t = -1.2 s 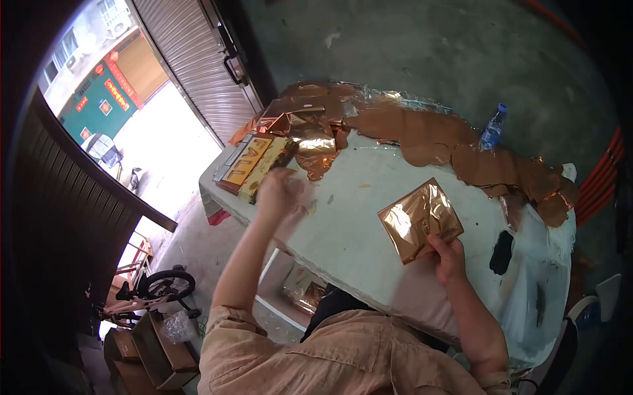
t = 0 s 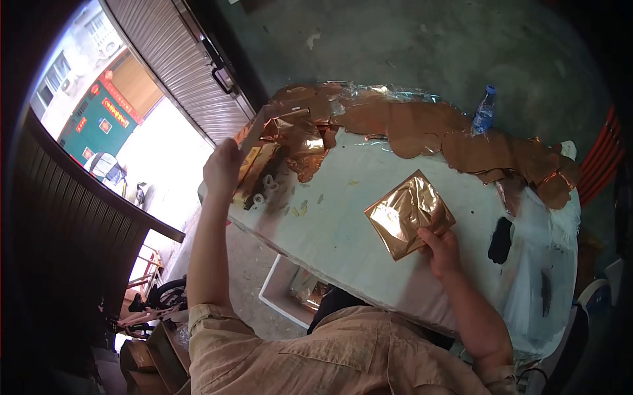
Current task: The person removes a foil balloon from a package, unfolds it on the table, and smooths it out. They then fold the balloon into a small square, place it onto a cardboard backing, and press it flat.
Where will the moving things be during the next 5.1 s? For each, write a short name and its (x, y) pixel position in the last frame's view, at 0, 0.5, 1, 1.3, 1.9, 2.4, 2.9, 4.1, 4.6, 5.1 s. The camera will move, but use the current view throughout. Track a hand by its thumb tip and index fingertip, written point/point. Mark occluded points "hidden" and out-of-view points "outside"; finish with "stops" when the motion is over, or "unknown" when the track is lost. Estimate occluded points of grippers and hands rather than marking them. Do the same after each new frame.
folded copper foil balloon: (409, 214) (407, 218) (397, 231) (397, 229) (426, 205) (408, 213) (395, 245) stops
gray-brown cardboard backing: (251, 135) (360, 234) (352, 238) (352, 238) (352, 238) (387, 249) (392, 246) stops
small white ribbon coil: (258, 200) (258, 200) (258, 200) (290, 210) (373, 236) hidden hidden hidden hidden hidden
left hand: (239, 153)/(234, 149) (344, 213)/(340, 209) (307, 210)/(304, 207) (263, 202)/(260, 204) (372, 234)/(373, 224) (362, 277)/(359, 255) (367, 250)/(371, 232) (386, 257)/(390, 232) (392, 225)/(398, 217) (371, 268)/(386, 236)
right hand: (420, 231)/(422, 227) (424, 231)/(425, 228) (410, 243)/(414, 244) (409, 239)/(411, 239) (439, 220)/(440, 217) (425, 225)/(426, 219) (409, 246)/(409, 244) (395, 276)/(415, 222) stops

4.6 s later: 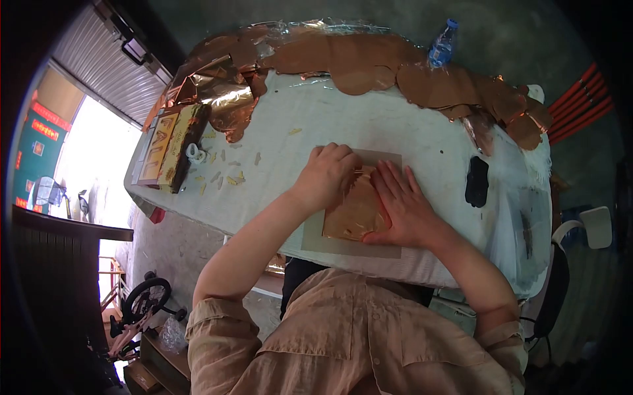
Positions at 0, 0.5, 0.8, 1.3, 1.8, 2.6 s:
folded copper foil balloon: (356, 204) (357, 203) (361, 204) (360, 202) (358, 201) (403, 199)
left hand: (351, 176)/(357, 166) (336, 234)/(348, 192) (335, 240)/(352, 191) (336, 237)/(351, 191) (330, 231)/(331, 181) (364, 221)/(368, 191)
right hand: (365, 239)/(379, 170) (365, 240)/(379, 170) (378, 247)/(380, 172) (374, 206)/(381, 166) (358, 219)/(370, 170) (403, 214)/(407, 174)

